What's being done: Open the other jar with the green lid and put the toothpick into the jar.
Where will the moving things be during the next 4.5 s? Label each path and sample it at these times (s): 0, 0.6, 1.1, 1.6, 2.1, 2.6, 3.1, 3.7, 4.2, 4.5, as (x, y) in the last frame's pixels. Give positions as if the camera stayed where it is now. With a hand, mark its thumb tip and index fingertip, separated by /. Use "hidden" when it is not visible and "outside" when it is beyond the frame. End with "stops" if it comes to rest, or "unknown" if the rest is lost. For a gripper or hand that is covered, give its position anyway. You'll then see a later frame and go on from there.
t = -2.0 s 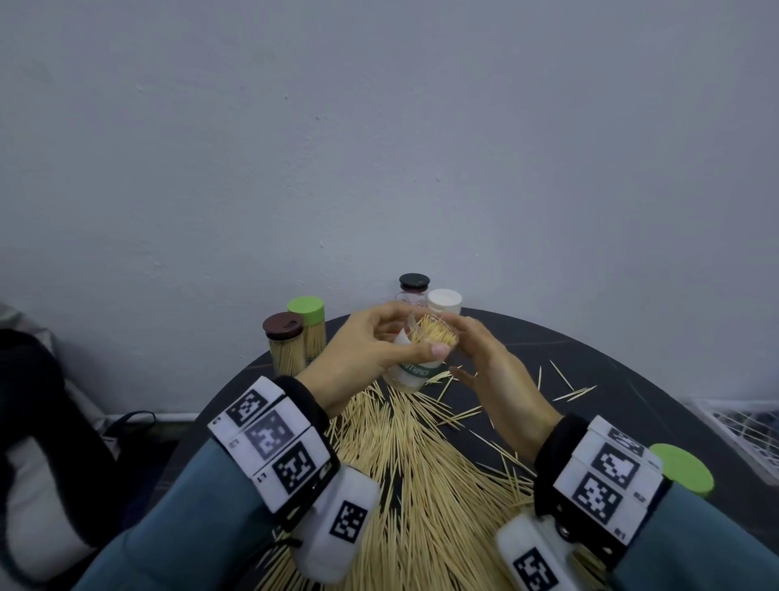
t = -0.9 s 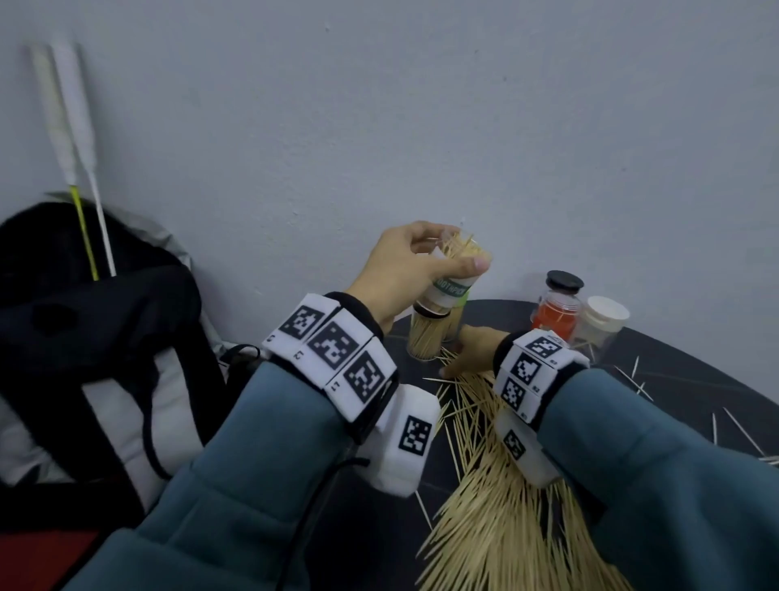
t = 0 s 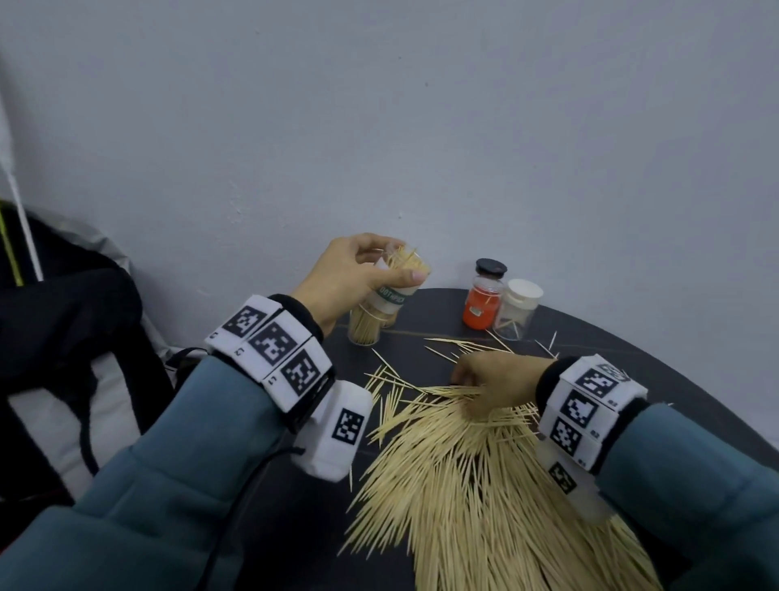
clear toothpick jar with green label: (394, 285) (417, 292) (424, 284) (439, 294) (498, 351) (539, 375) (539, 363) (507, 356) (345, 318) (329, 317)
small bunch of toothpicks: hidden hidden (499, 380) (511, 351) (590, 341) (588, 316) (559, 339) hidden hidden hidden
left hand: (421, 269)/(408, 242) (444, 278)/(432, 250) (455, 273)/(438, 245) (469, 284)/(456, 255) (539, 357)/(523, 318) (587, 385)/(563, 339) (582, 368)/(564, 325) (536, 352)/(524, 314) (366, 308)/(368, 278) (352, 305)/(353, 273)
right hand: (461, 412)/(450, 378) (481, 411)/(472, 396) (491, 387)/(501, 393) (508, 353)/(511, 364) (573, 318)/(583, 314) (581, 291)/(579, 288) (589, 285)/(547, 308) (553, 301)/(522, 293) (356, 482)/(310, 406) (333, 481)/(298, 452)

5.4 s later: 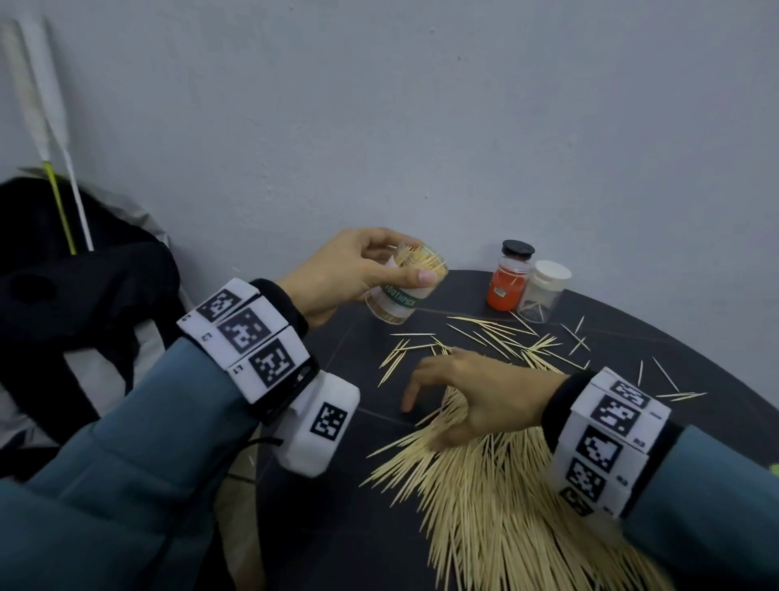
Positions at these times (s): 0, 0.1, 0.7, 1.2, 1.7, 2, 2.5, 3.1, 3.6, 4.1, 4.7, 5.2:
clear toothpick jar with green label: (405, 285) (406, 285) (420, 288) (444, 292) (454, 293) (463, 295) (477, 285) (548, 335) (564, 364) (571, 344) stops
small bunch of toothpicks: hidden hidden hidden (483, 420) (482, 392) (494, 379) (538, 332) (660, 267) (689, 257) (639, 282) (607, 290) (593, 319)
left hand: (433, 274)/(428, 247) (433, 274)/(429, 246) (445, 273)/(441, 246) (473, 282)/(466, 254) (484, 286)/(478, 255) (494, 288)/(486, 257) (507, 273)/(489, 243) (590, 342)/(566, 301) (601, 382)/(597, 337) (604, 351)/(591, 312) (607, 338)/(594, 296) (601, 350)/(586, 314)
right hand: (424, 446)/(396, 408) (405, 487)/(365, 431) (444, 435)/(432, 420) (484, 430)/(456, 417) (490, 399)/(470, 387) (500, 390)/(488, 385) (531, 337)/(525, 348) (649, 246)/(647, 243) (676, 236)/(676, 232) (635, 256)/(628, 253) (604, 268)/(578, 265) (605, 261)/(574, 273)

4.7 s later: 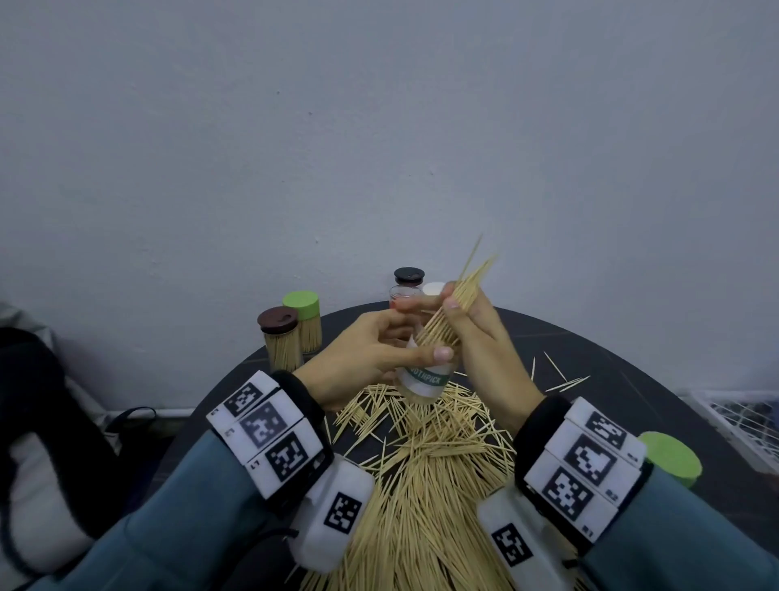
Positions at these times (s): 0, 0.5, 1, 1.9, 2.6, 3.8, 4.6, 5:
clear toothpick jar with green label: (427, 364) (432, 368) (422, 359) (400, 346) (409, 353) (403, 352) (400, 344) (402, 341)
small bunch of toothpicks: (449, 312) (444, 341) hidden hidden hidden hidden hidden hidden
left hand: (454, 358)/(449, 317) (453, 371)/(448, 335) (444, 361)/(438, 324) (426, 350)/(418, 313) (442, 374)/(429, 322) (427, 358)/(423, 318) (424, 346)/(418, 310) (425, 345)/(419, 303)
right hand: (443, 292)/(419, 294) (442, 285)/(418, 301) (438, 295)/(418, 285) (423, 330)/(420, 323) (428, 348)/(456, 323) (438, 326)/(439, 316) (407, 417)/(451, 401) (418, 414)/(445, 407)

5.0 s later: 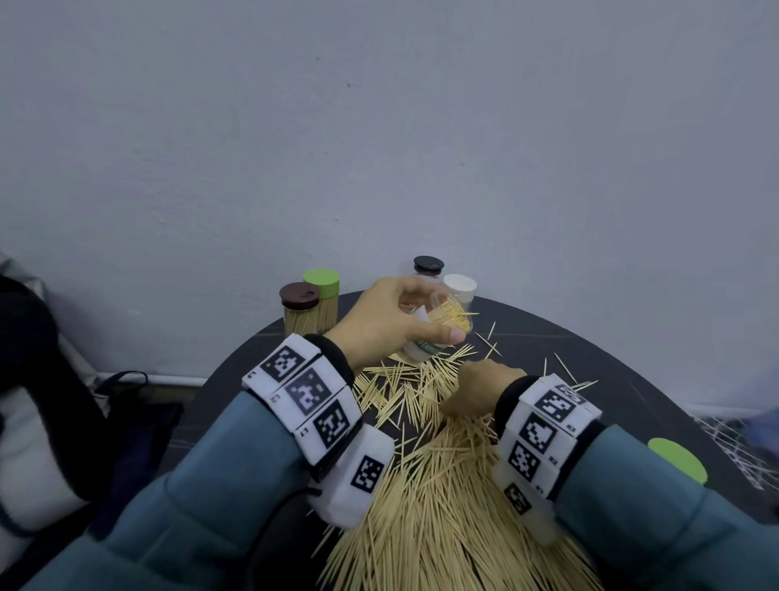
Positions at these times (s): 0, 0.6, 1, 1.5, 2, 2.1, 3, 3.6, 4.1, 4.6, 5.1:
clear toothpick jar with green label: (437, 329) (438, 331) (435, 334) (438, 340) (446, 359) (451, 366) (464, 351) (467, 354) (471, 364) (462, 354) (444, 337)
small bunch of toothpicks: hidden (471, 410) (476, 398) (492, 367) (538, 304) (550, 287) (481, 307) (484, 324) (489, 336) hidden hidden
left hand: (463, 335)/(455, 293) (464, 337)/(456, 296) (465, 339)/(455, 300) (467, 346)/(456, 305) (477, 368)/(470, 324) (482, 374)/(476, 332) (490, 347)/(482, 312) (494, 356)/(487, 306) (499, 369)/(488, 328) (491, 359)/(479, 319) (478, 334)/(458, 303)
right hand: (437, 403)/(461, 398) (455, 399)/(463, 390) (455, 387)/(466, 404) (483, 351)/(477, 354) (552, 265)/(543, 266) (565, 252)/(554, 252) (474, 295)/(454, 302) (492, 290)/(473, 271) (512, 273)/(488, 272) (491, 291)/(470, 288) (473, 296)/(454, 264)

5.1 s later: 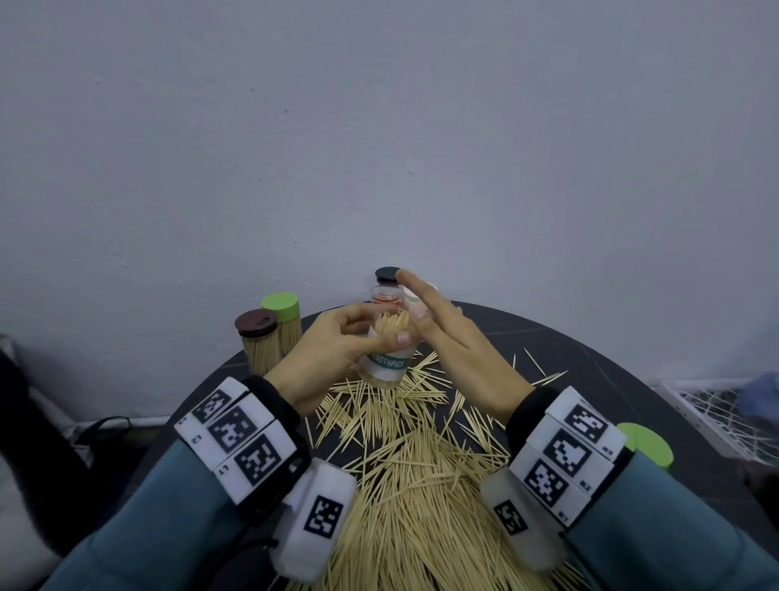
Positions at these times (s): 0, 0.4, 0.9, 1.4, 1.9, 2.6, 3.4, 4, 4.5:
clear toothpick jar with green label: (389, 349) (372, 341) (357, 320) (360, 312) (369, 324) (370, 325) (382, 342) (392, 360) (410, 377)
small bunch of toothpicks: hidden hidden hidden hidden hidden hidden (444, 373) (466, 323) (462, 301)
left hand: (417, 342)/(404, 312) (399, 332)/(385, 298) (380, 310)/(368, 278) (379, 301)/(362, 273) (393, 313)/(380, 283) (395, 316)/(382, 284) (411, 339)/(399, 301) (418, 359)/(409, 319) (435, 385)/(431, 339)
right hand: (409, 305)/(393, 274) (398, 324)/(379, 293) (405, 364)/(401, 336) (392, 367)/(382, 364) (395, 422)/(402, 372) (394, 402)/(396, 392) (431, 367)/(429, 358) (461, 301)/(459, 294) (455, 282)/(456, 271)

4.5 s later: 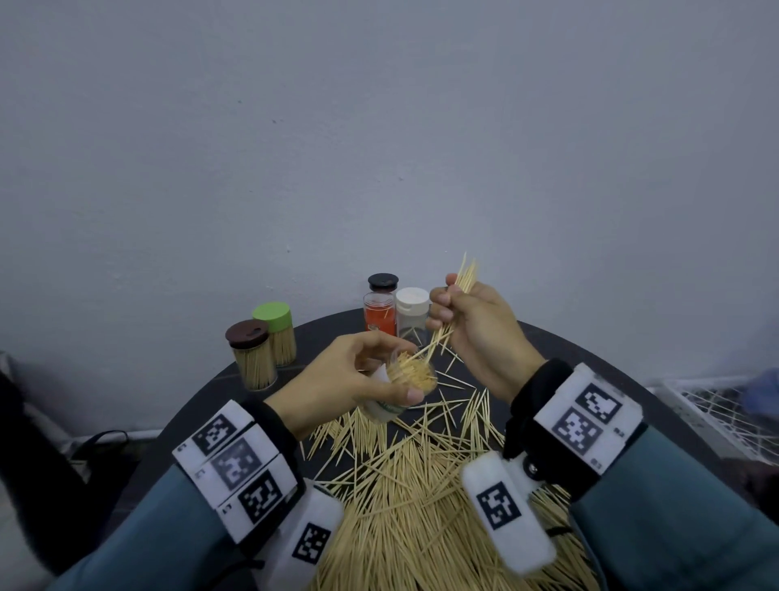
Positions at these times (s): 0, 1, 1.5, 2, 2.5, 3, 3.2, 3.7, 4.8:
clear toothpick jar with green label: (399, 385) (400, 374) (394, 368) (389, 363) (374, 353) (375, 354) (374, 353) (378, 354) (378, 359)
small bunch of toothpicks: (450, 307) (409, 336) (404, 334) (394, 331) hidden hidden hidden hidden hidden
left hand: (423, 393)/(420, 346) (428, 372)/(417, 337) (410, 360)/(414, 329) (402, 350)/(405, 330) (398, 350)/(390, 319) (399, 361)/(389, 320) (399, 363)/(386, 318) (404, 373)/(393, 325) (404, 377)/(396, 325)
right hand: (443, 288)/(443, 277) (408, 292)/(378, 311) (417, 296)/(378, 314) (405, 307)/(381, 296) (397, 325)/(395, 316) (395, 336)/(400, 329) (395, 335)/(402, 337) (397, 339)/(410, 344) (386, 352)/(396, 350)

